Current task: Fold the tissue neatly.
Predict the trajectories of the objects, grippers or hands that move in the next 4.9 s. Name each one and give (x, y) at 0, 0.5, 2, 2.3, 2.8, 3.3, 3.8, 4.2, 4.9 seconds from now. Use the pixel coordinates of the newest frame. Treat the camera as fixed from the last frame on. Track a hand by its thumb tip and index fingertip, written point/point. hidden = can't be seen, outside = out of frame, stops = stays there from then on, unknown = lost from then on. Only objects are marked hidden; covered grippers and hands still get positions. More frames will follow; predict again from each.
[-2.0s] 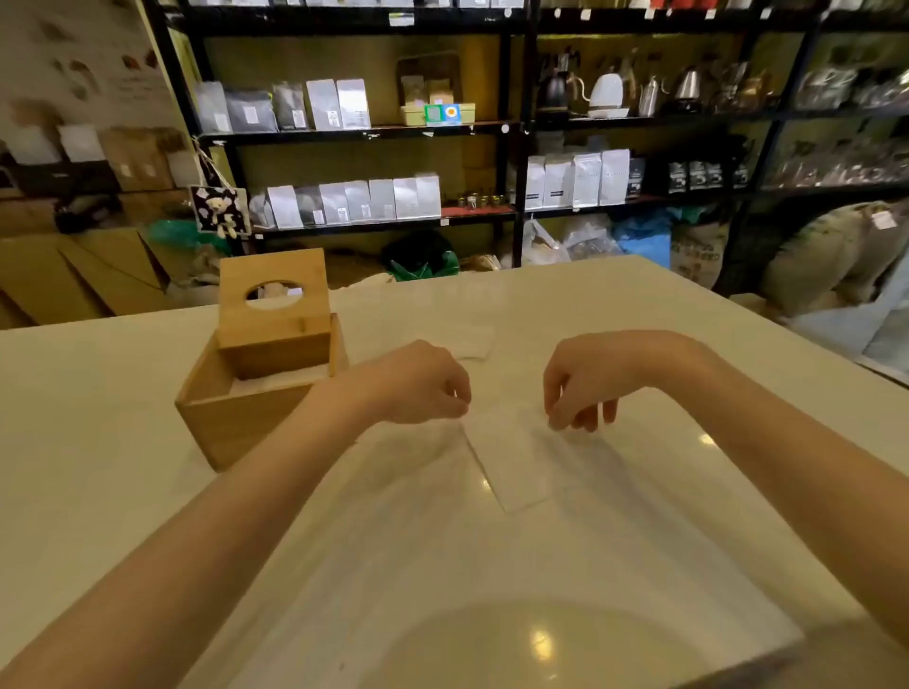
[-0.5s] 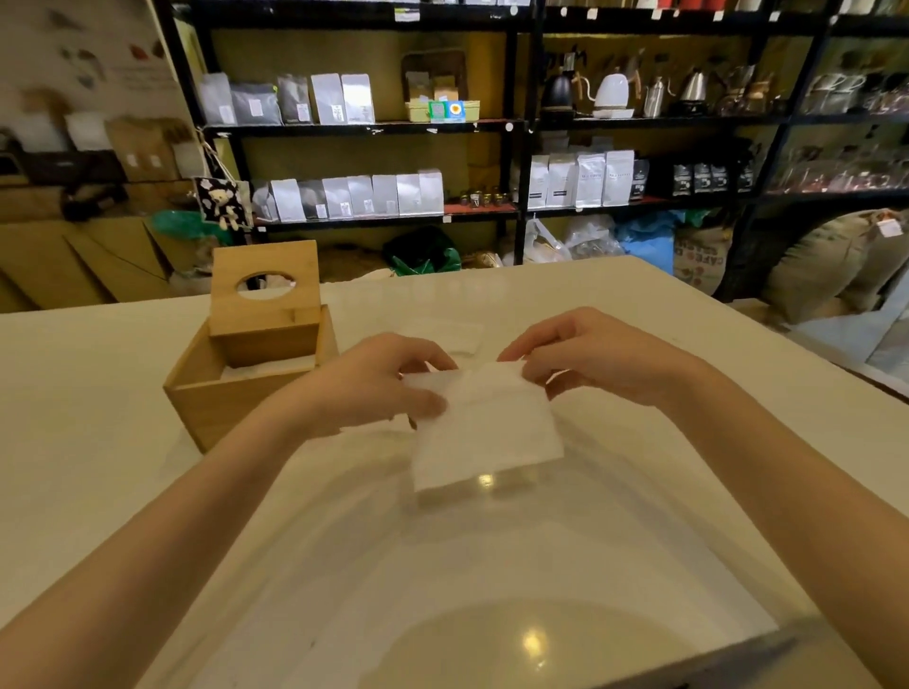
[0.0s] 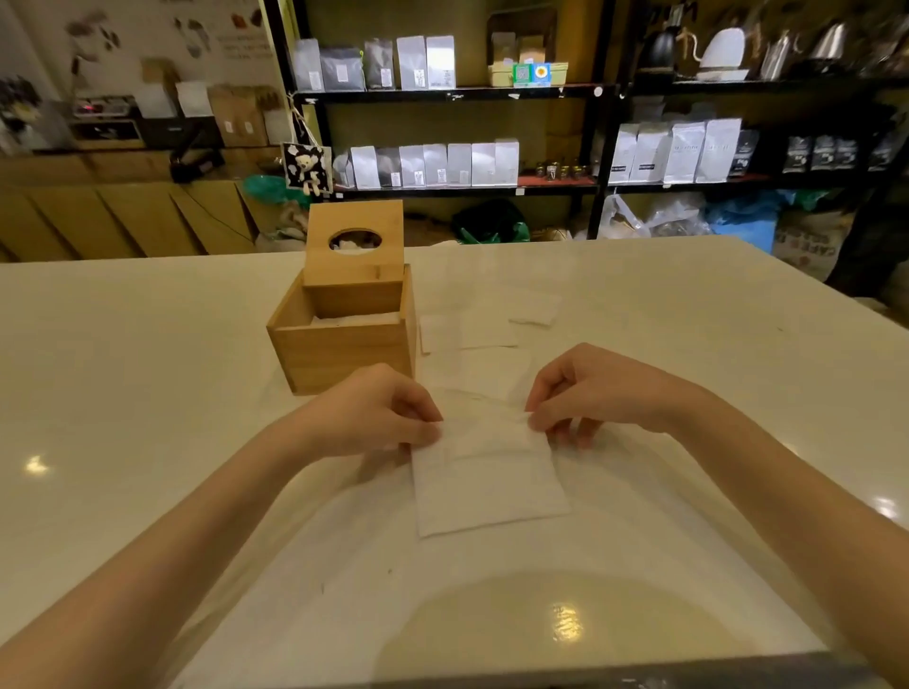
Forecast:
white folded tissue: (486, 473) (489, 471) (498, 514) (498, 514) (498, 514) hidden hidden hidden hidden
white folded tissue: (466, 328) (466, 328) (470, 336) (473, 329) (485, 297) (493, 452) (494, 469) stops
left hand: (444, 429)/(452, 427) (447, 429)/(453, 412) (447, 319)/(450, 309) (448, 304)/(455, 298) (465, 255)/(468, 259) (441, 419)/(449, 419) (447, 420)/(450, 427) (451, 426)/(448, 421) (470, 326)/(478, 324)
right hand: (533, 428)/(531, 430) (536, 427)/(539, 419) (489, 309)/(482, 301) (496, 298)/(493, 296) (524, 262)/(517, 263) (526, 416)/(523, 418) (522, 426)/(523, 427) (528, 425)/(526, 423) (519, 341)/(528, 339)

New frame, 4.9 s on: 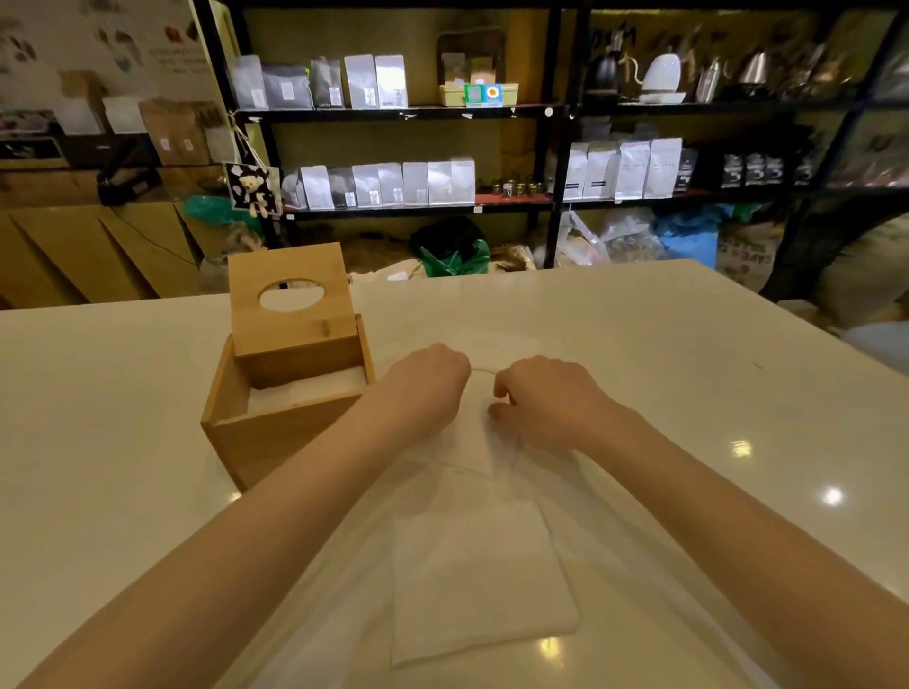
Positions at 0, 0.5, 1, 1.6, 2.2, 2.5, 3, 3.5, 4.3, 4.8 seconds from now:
white folded tissue: (467, 429) (476, 429) (487, 406) (479, 552) (477, 554) (475, 556) (483, 566) stops
left hand: (439, 385)/(447, 380) (431, 383)/(437, 381) (456, 351)/(460, 344) (431, 523)/(440, 518) (427, 525)/(429, 511) (423, 523)/(427, 511) (449, 514)/(446, 502) (486, 335)/(485, 327) (476, 336)/(479, 323) (475, 326)/(488, 311)
right hand: (495, 401)/(503, 394) (502, 413)/(504, 410) (525, 359)/(519, 368) (517, 519)/(514, 526) (507, 484)/(530, 528) (510, 504)/(523, 529) (510, 509)/(508, 482) (535, 358)/(531, 353) (522, 338)/(528, 334) (523, 337)/(521, 324)

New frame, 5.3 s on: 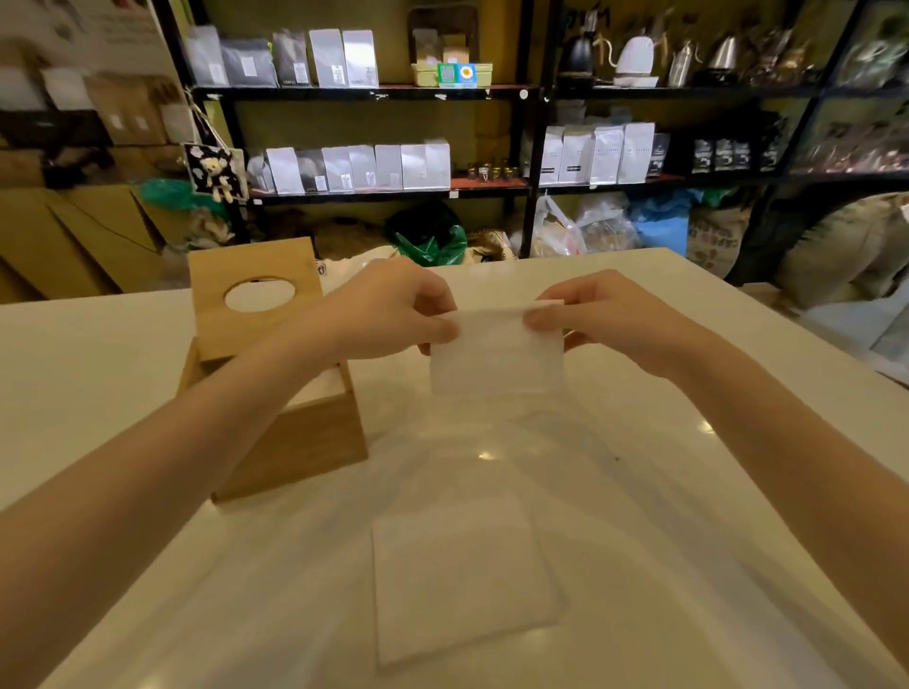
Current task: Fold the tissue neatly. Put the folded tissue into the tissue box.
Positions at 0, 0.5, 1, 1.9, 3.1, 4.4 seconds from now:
white folded tissue: (496, 351) (470, 521) (458, 560) (457, 562) (414, 482) (287, 394)
left hand: (466, 320)/(465, 324) (400, 493)/(414, 494) (396, 530)/(402, 524) (414, 526)/(418, 488) (381, 457)/(382, 458) (230, 369)/(224, 372)
right hand: (523, 315)/(514, 327) (504, 484)/(485, 481) (502, 551)/(486, 529) (493, 520)/(480, 488) (462, 430)/(465, 428) (312, 336)/(319, 345)

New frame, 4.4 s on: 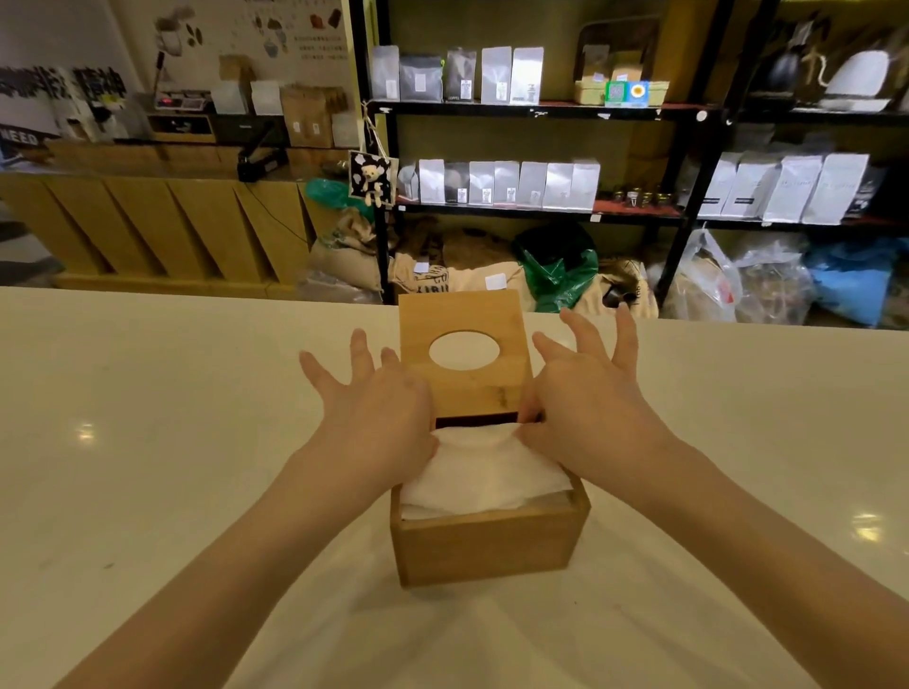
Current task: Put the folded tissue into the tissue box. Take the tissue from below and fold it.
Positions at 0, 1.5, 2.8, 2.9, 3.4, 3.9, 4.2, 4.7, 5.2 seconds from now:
white folded tissue: (483, 470) (481, 477) (485, 494) stops
wooden lid with oval hole: (464, 352) (464, 352) (483, 364) stops
left hand: (424, 426)/(414, 423) (388, 479)/(401, 426) (444, 397)/(446, 377) (443, 395)/(445, 376) (440, 397)/(434, 373) (442, 391)/(430, 352) (450, 446)/(402, 374) outside/(452, 660) outside
right hand: (518, 409)/(517, 415) (546, 471)/(518, 451) (520, 400)/(517, 384) (522, 403)/(517, 384) (532, 404)/(527, 374) (530, 405)/(527, 382) (561, 454)/(571, 388) outside/(684, 640) unknown

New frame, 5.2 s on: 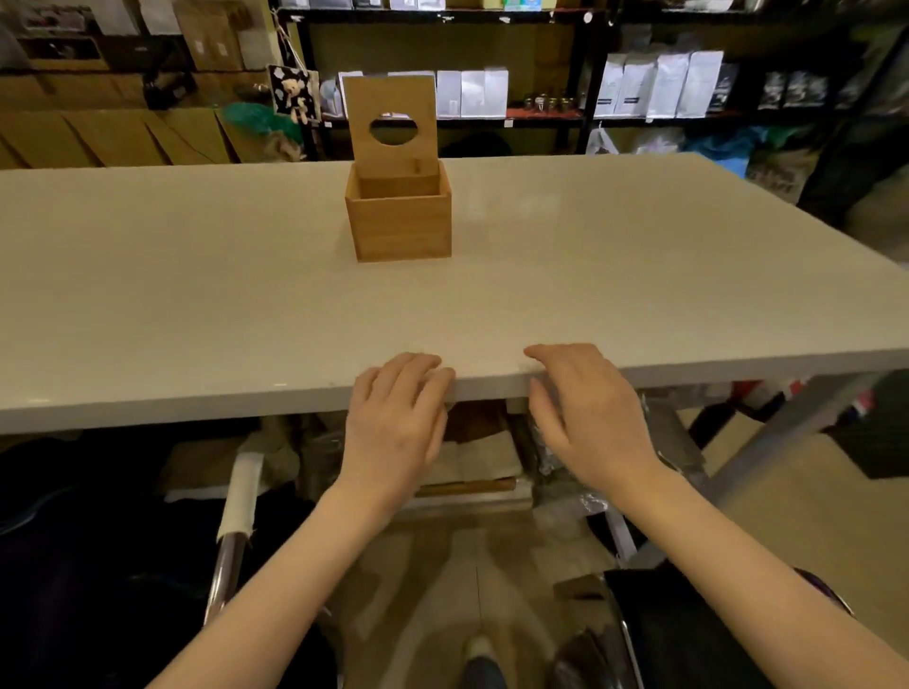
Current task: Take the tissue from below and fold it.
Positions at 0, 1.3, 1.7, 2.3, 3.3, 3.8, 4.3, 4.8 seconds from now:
stack of white tissues: (443, 463) hidden hidden (448, 471) (430, 382) (426, 290) (431, 282) (428, 276)
stack of white tissues: (489, 456) hidden (481, 464) (489, 468) (578, 382) (532, 280) (526, 275) (536, 295)

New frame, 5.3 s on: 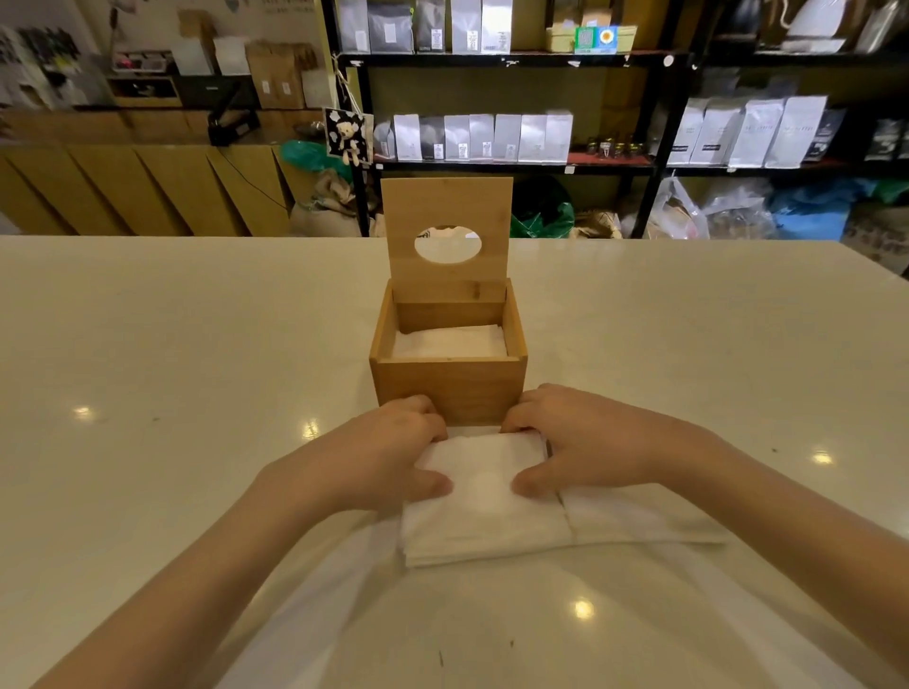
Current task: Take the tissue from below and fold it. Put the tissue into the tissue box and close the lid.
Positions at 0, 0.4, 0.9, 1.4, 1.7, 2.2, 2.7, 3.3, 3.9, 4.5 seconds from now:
stack of white tissues: (483, 499) (485, 504) (487, 460) (609, 385) (670, 400) (666, 476) (655, 478) (666, 501) (639, 466) (467, 298)
stack of white tissues: (636, 516) (636, 516) (636, 516) (636, 516) (636, 516) (636, 516) (636, 516) (676, 565) (641, 479) (468, 307)
left hand: (463, 477)/(460, 448) (463, 476)/(450, 451) (456, 426)/(461, 428) (581, 328)/(588, 322) (614, 371)/(615, 364) (607, 452)/(603, 453) (620, 455)/(581, 434) (636, 486)/(598, 471) (611, 462)/(583, 434) (433, 256)/(427, 269)
right hand: (504, 483)/(500, 450) (506, 483)/(498, 452) (513, 427)/(516, 429) (672, 360)/(630, 356) (709, 347)/(677, 351) (671, 419)/(697, 433) (664, 440)/(624, 402) (680, 483)/(669, 461) (674, 447)/(670, 434) (501, 269)/(502, 281)

